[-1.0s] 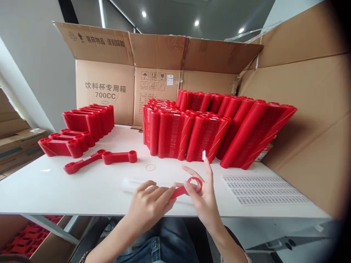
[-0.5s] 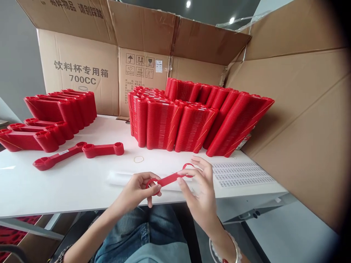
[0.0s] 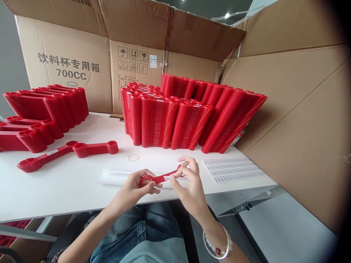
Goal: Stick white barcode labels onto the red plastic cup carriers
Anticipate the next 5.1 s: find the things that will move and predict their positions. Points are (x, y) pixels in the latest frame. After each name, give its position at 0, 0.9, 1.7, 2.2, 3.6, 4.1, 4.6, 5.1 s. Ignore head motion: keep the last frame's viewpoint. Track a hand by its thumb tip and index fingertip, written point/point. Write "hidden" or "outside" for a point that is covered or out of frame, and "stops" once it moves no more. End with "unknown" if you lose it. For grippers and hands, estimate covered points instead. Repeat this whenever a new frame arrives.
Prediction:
red plastic cup carrier: (161, 179) (161, 180) (161, 181) (161, 181) (165, 179) (36, 134) (51, 151) (58, 150)
white barcode label: (167, 178) (166, 178) (166, 179) (166, 179) (165, 179) (35, 132) (51, 149) hidden
left hand: (159, 180)/(155, 182) (160, 180)/(153, 184) (161, 180)/(153, 185) (160, 180)/(153, 185) (158, 192)/(155, 191) (21, 141)/(29, 146) (41, 151)/(50, 147) (46, 155)/(51, 151)
right hand: (171, 175)/(174, 182) (171, 175)/(174, 182) (171, 175)/(175, 182) (170, 175)/(173, 181) (170, 166)/(173, 156) (175, 162)/(187, 145) (172, 165)/(176, 152) (170, 169)/(173, 154)

